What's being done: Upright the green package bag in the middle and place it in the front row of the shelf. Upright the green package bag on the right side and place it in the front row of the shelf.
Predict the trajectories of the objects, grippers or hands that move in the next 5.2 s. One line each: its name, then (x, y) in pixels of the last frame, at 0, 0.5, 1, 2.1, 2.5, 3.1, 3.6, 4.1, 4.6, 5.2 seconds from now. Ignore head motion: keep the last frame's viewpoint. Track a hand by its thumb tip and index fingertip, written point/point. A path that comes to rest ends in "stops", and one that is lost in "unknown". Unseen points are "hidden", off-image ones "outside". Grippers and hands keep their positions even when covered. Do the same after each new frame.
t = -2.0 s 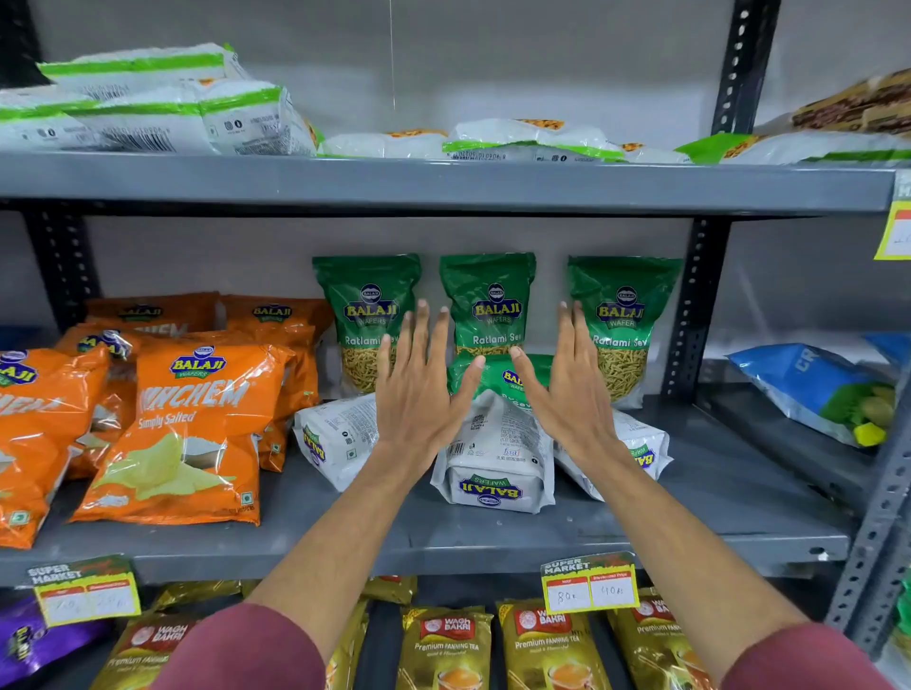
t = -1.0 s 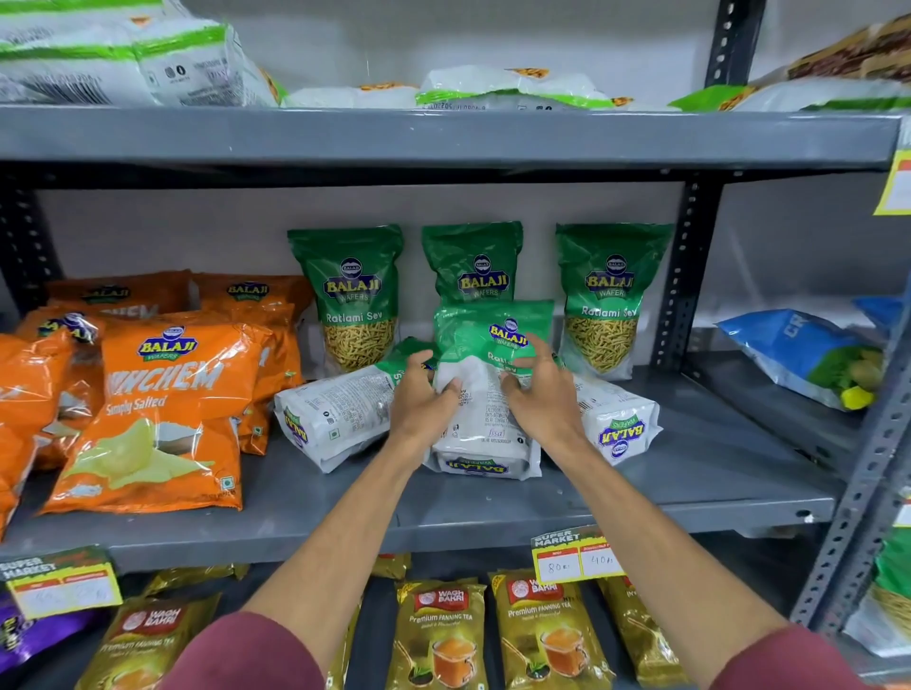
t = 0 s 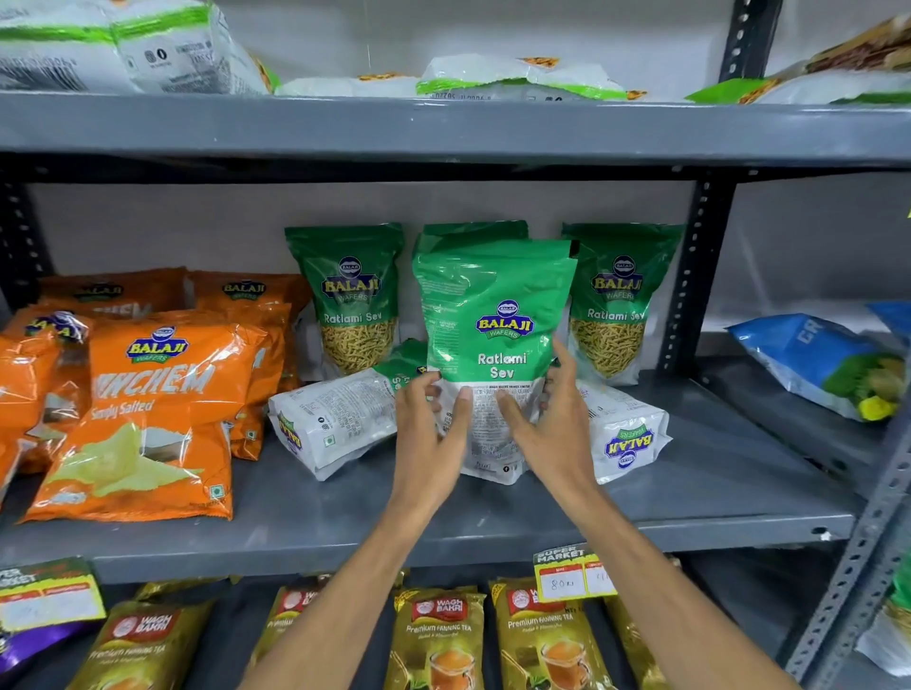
green and white Ratlami Sev pouch: (491, 361) (467, 354) (461, 354) (479, 355) (482, 364) stops
green and white Ratlami Sev pouch: (612, 423) (612, 423) (612, 423) (612, 423) (612, 423) (612, 423) (612, 417) (640, 418) (648, 364) (674, 352)
left hand: (471, 394)/(450, 375) (460, 364)/(457, 354) (405, 359)/(415, 348) (431, 377)/(435, 360) (429, 395)/(430, 376) (476, 405)/(473, 385) (592, 423)/(560, 415) (580, 413)/(551, 419) (590, 437)/(555, 391) (589, 431)/(573, 391)
right hand: (497, 396)/(547, 341) (434, 435)/(461, 362) (480, 368)/(524, 318) (485, 426)/(515, 363) (495, 444)/(520, 382) (583, 368)/(588, 347) (601, 367)/(605, 385) (610, 384)/(603, 395) (626, 391)/(637, 362) (625, 407)/(654, 369)

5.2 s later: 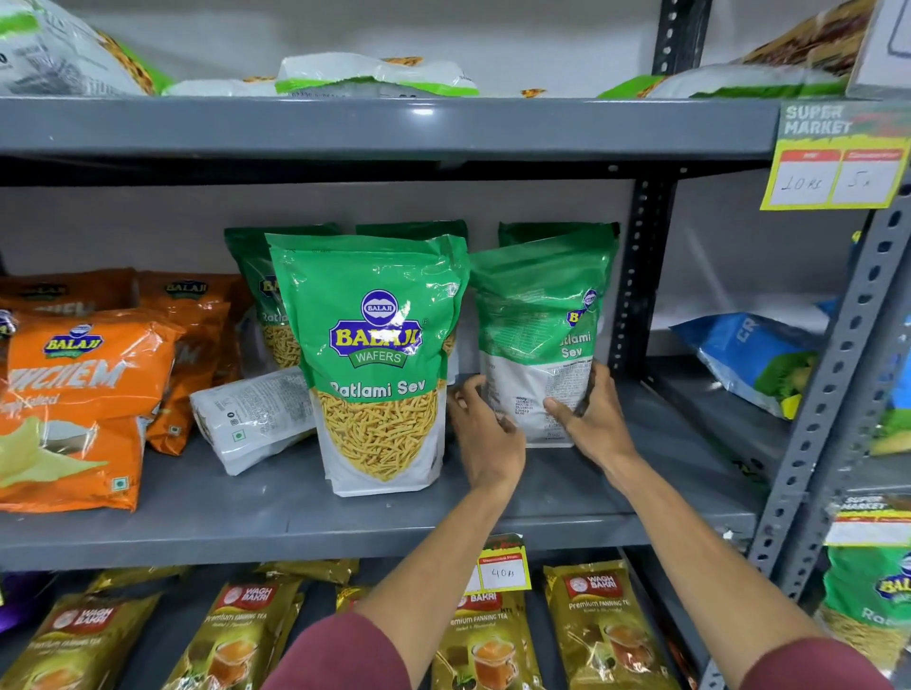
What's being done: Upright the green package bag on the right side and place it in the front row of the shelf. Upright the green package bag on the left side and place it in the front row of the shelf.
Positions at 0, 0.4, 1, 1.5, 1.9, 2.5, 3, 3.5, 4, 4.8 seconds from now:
green and white Ratlami Sev pouch: (539, 346) (542, 335) (518, 347) (511, 338) (526, 340) (538, 336) (565, 352) (573, 353) stops
green and white Ratlami Sev pouch: (260, 417) (260, 417) (260, 417) (260, 417) (260, 417) (260, 417) (260, 417) (260, 417) (260, 417) (287, 404)
left hand: (503, 427)/(489, 388) (562, 393)/(513, 372) (488, 377)/(493, 359) (500, 367)/(470, 349) (481, 367)/(468, 355) (491, 390)/(482, 361) (513, 414)/(514, 391) (495, 425)/(496, 405) (241, 350)/(261, 391) (283, 370)/(279, 380)
right hand: (544, 404)/(578, 366) (534, 410)/(571, 384) (554, 366)/(569, 340) (518, 368)/(531, 346) (537, 372)/(555, 364) (543, 370)/(575, 367) (574, 397)/(604, 387) (558, 404)/(624, 375) (274, 430)/(286, 382) (252, 405)/(271, 392)

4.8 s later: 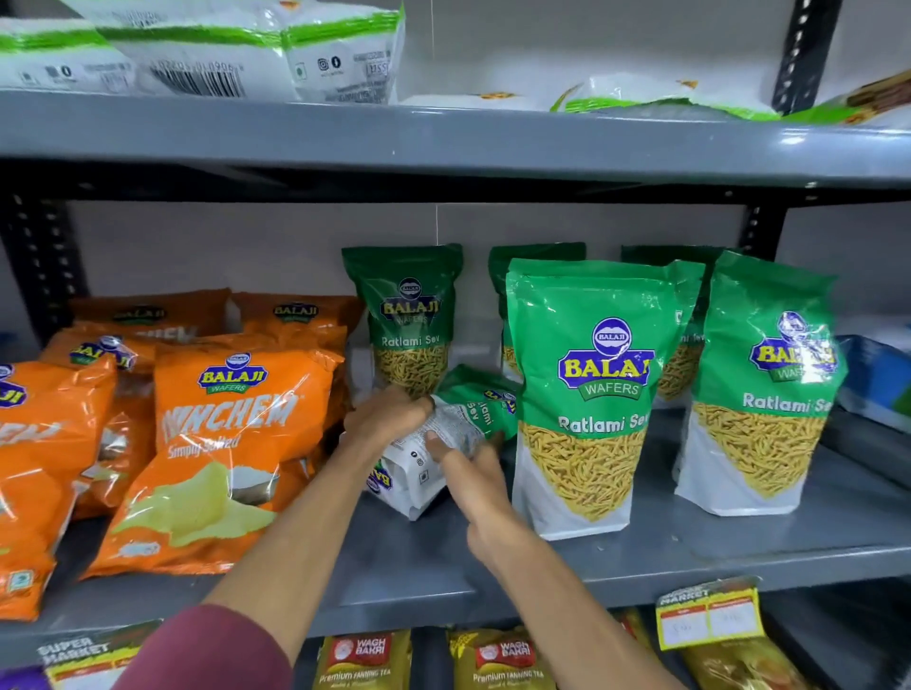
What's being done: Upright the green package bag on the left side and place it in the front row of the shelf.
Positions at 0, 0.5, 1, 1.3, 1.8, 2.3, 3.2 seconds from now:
green and white Ratlami Sev pouch: (441, 438) (429, 378) (418, 366) (422, 360) (407, 365) (405, 357) (410, 384)
left hand: (430, 401)/(417, 412) (402, 393)/(394, 377) (407, 410)/(367, 391) (441, 406)/(400, 391) (368, 386)/(379, 385) (354, 378)/(367, 372) (347, 413)/(370, 413)
right hand: (426, 441)/(441, 427) (431, 450)/(482, 363) (439, 452)/(465, 377) (403, 449)/(443, 393) (435, 405)/(453, 376) (429, 413)/(459, 391) (440, 461)/(464, 434)

